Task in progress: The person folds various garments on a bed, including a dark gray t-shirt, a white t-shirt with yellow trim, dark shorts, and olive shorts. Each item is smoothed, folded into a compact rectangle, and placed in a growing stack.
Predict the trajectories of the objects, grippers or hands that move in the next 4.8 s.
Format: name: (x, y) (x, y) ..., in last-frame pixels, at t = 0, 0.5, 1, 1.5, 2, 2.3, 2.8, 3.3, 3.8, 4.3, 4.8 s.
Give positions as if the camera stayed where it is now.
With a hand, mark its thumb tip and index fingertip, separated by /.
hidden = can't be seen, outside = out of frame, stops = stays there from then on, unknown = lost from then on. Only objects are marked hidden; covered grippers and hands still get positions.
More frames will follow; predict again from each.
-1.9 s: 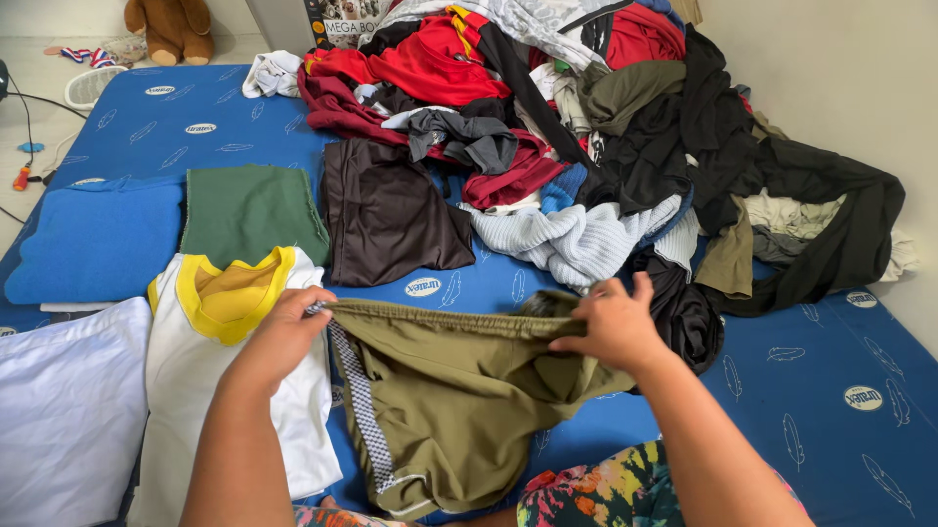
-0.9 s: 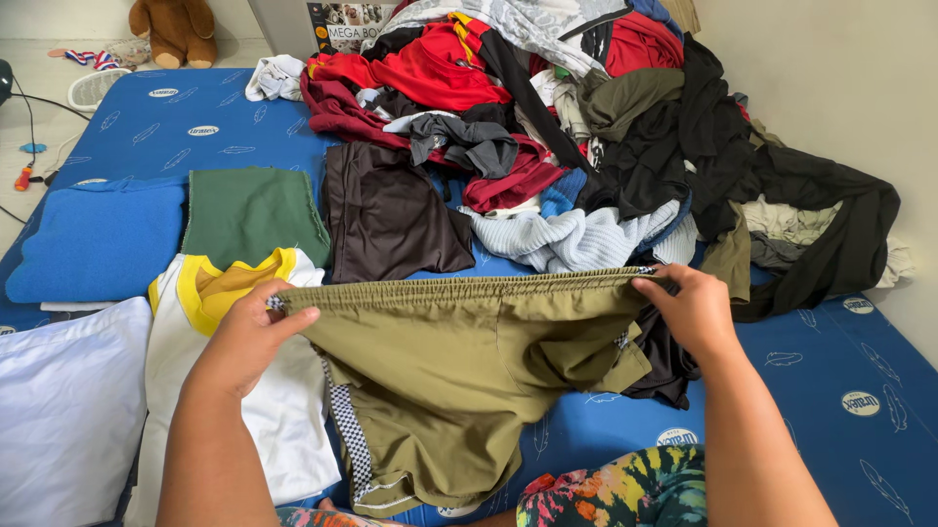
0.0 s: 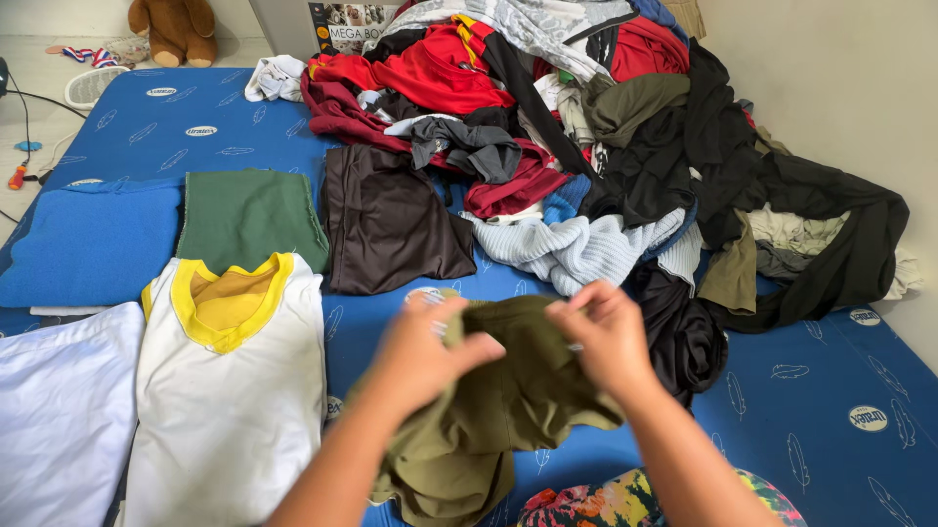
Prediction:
olive shorts with checkered trim: (484, 395) (476, 425) (467, 389) (510, 324) (475, 381) (465, 375) (480, 377) (480, 340) (477, 340) (416, 359) (354, 219)
left hand: (479, 348)/(453, 304) (512, 356)/(518, 339) (424, 309)/(426, 302) (359, 281)/(353, 192) (399, 254)/(346, 201) (392, 322)/(353, 322) (431, 343)/(426, 350) (398, 314)/(379, 271) (416, 320)/(431, 258) (397, 287)/(404, 229) (264, 214)/(246, 205)
right hand: (559, 309)/(575, 308) (521, 367)/(510, 334) (551, 336)/(547, 311) (697, 225)/(715, 103) (566, 226)/(582, 193) (533, 332)/(556, 315) (530, 342)/(533, 341) (561, 295)/(552, 281) (548, 321)/(553, 286) (489, 387)/(410, 333) (397, 226)/(379, 128)

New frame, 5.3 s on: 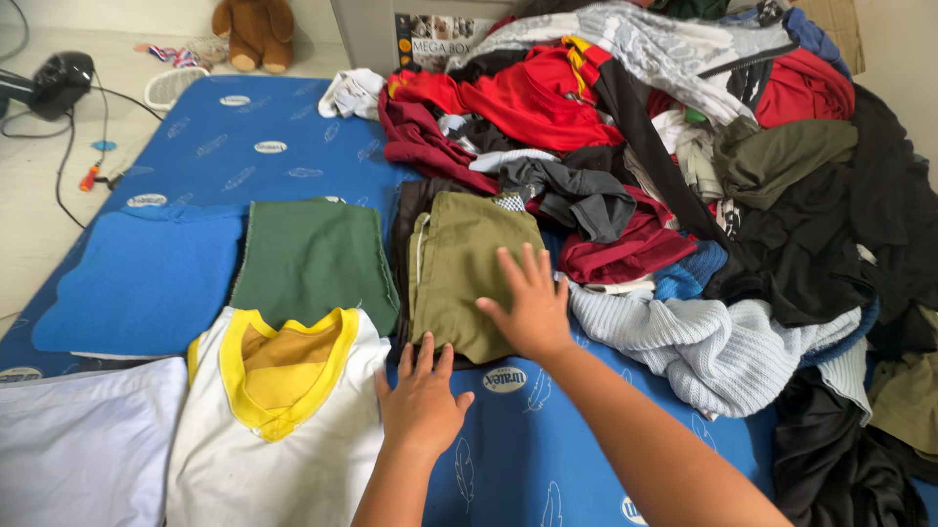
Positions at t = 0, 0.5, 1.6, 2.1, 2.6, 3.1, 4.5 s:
dark gray long-sleeve shirt: (838, 461) (838, 461) outside (515, 488) (637, 501) (628, 480) (669, 509)
left hand: (466, 393)/(443, 345) (472, 394)/(447, 352) (509, 436)/(496, 423) (458, 499)/(420, 409) (394, 395)/(379, 369) (517, 471)/(469, 436) (482, 525)/(489, 498)
right hand: (484, 308)/(507, 254) (582, 341)/(614, 297) outside (633, 526)/(647, 439) (873, 430)/(901, 412) outside/(620, 505) outside

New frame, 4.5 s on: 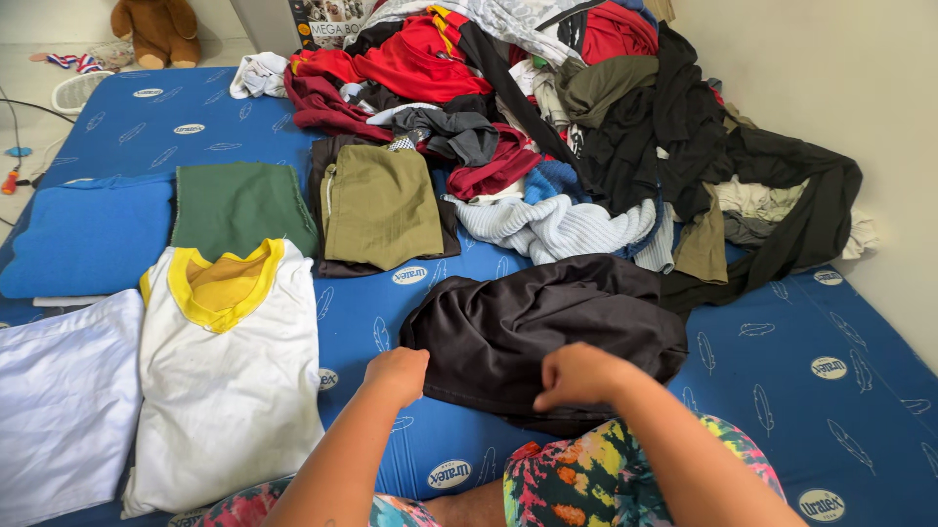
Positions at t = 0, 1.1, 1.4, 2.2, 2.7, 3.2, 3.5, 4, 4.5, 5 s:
dark gray long-sleeve shirt: (542, 334) (545, 291) (561, 297) (515, 285) (528, 279) (505, 270) (468, 267) (470, 94) (496, 229) (509, 290)
left hand: (413, 391)/(418, 372) (568, 357)/(542, 305) (517, 313)/(527, 310) (383, 269)/(336, 270) (433, 313)/(423, 318) (364, 302)/(359, 242) (269, 284)/(271, 243) outside (303, 296)/(310, 279) (327, 424)/(343, 391)
right hand: (543, 406)/(553, 386) (519, 175)/(493, 119) (599, 163)/(606, 49) (613, 243)/(659, 165) (636, 251)/(671, 239) (634, 252)/(659, 235) (671, 196)/(663, 193) (757, 19)/(751, 26) (724, 231)/(721, 231) (715, 303)/(724, 310)

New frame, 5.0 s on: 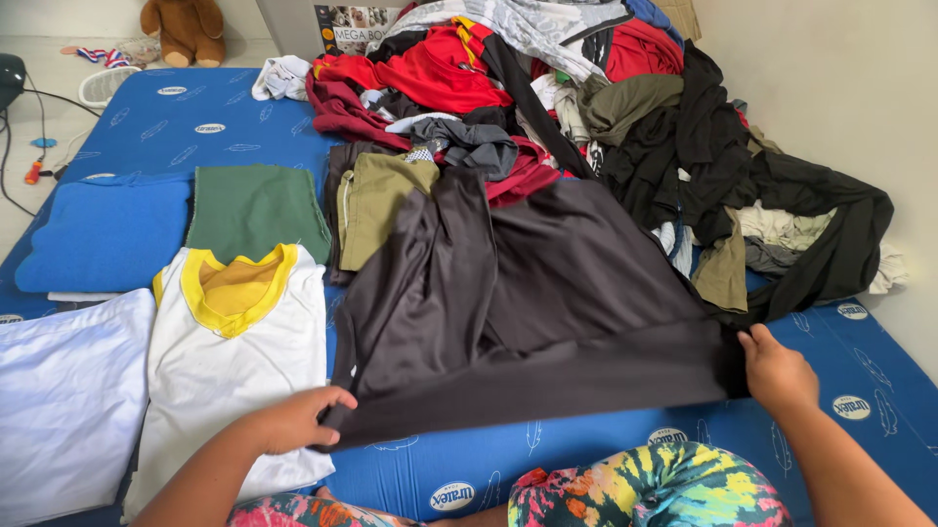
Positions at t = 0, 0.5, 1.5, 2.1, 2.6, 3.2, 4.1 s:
dark gray long-sleeve shirt: (528, 315) (529, 331) (519, 343) (519, 338) (520, 331) (513, 325) (519, 333)
left hand: (336, 439)/(354, 406) (325, 465)/(341, 420) (402, 416)/(403, 402) (416, 427)/(422, 406) (410, 429)/(414, 396) (389, 400)/(383, 369) (378, 443)/(382, 425)
right hand: (741, 339)/(750, 346) (739, 350)/(739, 342) (507, 265)/(521, 245) (472, 211)/(483, 207) (680, 333)/(673, 331) (662, 383)/(669, 350) (717, 330)/(737, 322)

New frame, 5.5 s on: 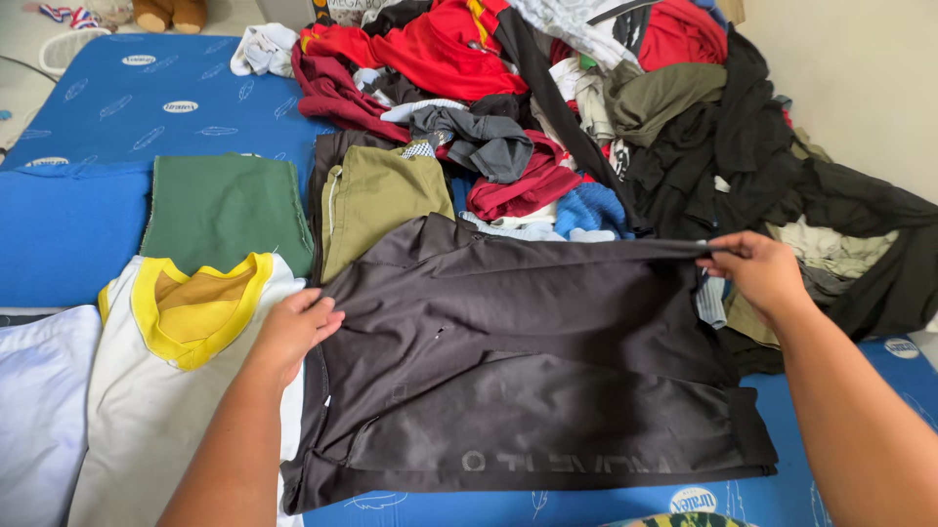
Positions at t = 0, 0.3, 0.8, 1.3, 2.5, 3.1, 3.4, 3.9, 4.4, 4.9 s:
dark gray long-sleeve shirt: (520, 363) (521, 390) (522, 395) (518, 395) (524, 402) (525, 401) (516, 405) (520, 406) stops
left hand: (324, 302)/(320, 294) (332, 357)/(322, 349) (326, 326)/(327, 321) (330, 323)/(325, 322) (442, 386)/(438, 363) (431, 384)/(429, 359) (395, 410)/(414, 376) (447, 403)/(440, 392) (454, 366)/(445, 359) (444, 368)/(442, 361)
right hand: (719, 259)/(714, 250) (716, 364)/(708, 351) (699, 311)/(704, 291) (709, 306)/(716, 304) (471, 252)/(482, 253) (690, 295)/(660, 282) (748, 350)/(690, 340) (588, 438)/(602, 396) (731, 400)/(732, 358) (719, 392)/(721, 364)

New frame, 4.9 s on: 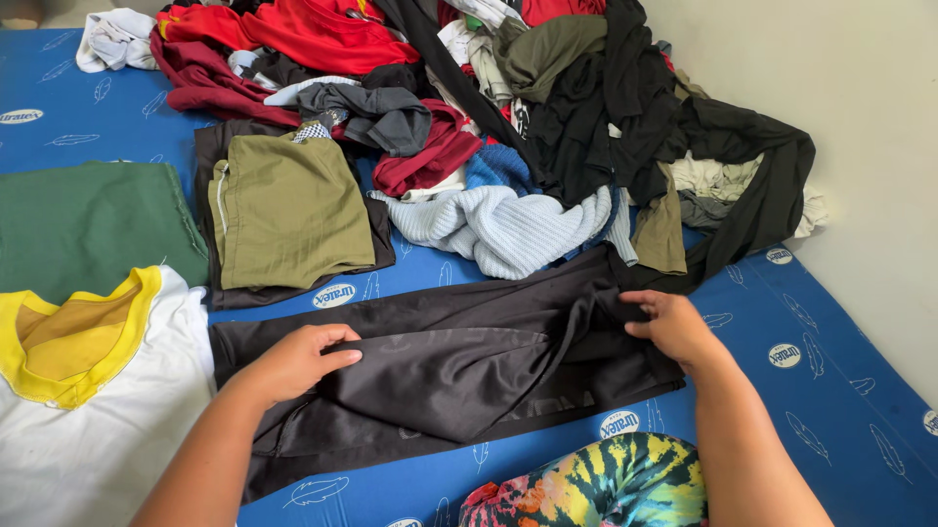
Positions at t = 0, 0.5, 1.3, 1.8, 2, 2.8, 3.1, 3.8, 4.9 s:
dark gray long-sleeve shirt: (447, 373) (458, 367) (493, 364) (421, 387) (427, 371) (391, 382) (377, 380) (102, 446) (145, 460)
left hand: (360, 357)/(360, 350) (372, 326)/(364, 293) (442, 379)/(428, 337) (343, 342)/(354, 338) (303, 331)/(335, 336) (291, 386)/(285, 333) (318, 347)/(325, 357) outside/(13, 407) (6, 389)/(4, 402)
right hand: (630, 326)/(630, 301) (679, 304)/(684, 297) (665, 315)/(691, 311) (519, 298)/(531, 276) (385, 344)/(379, 299) (463, 341)/(512, 328) (427, 352)/(436, 334) outside (175, 384)/(174, 337)

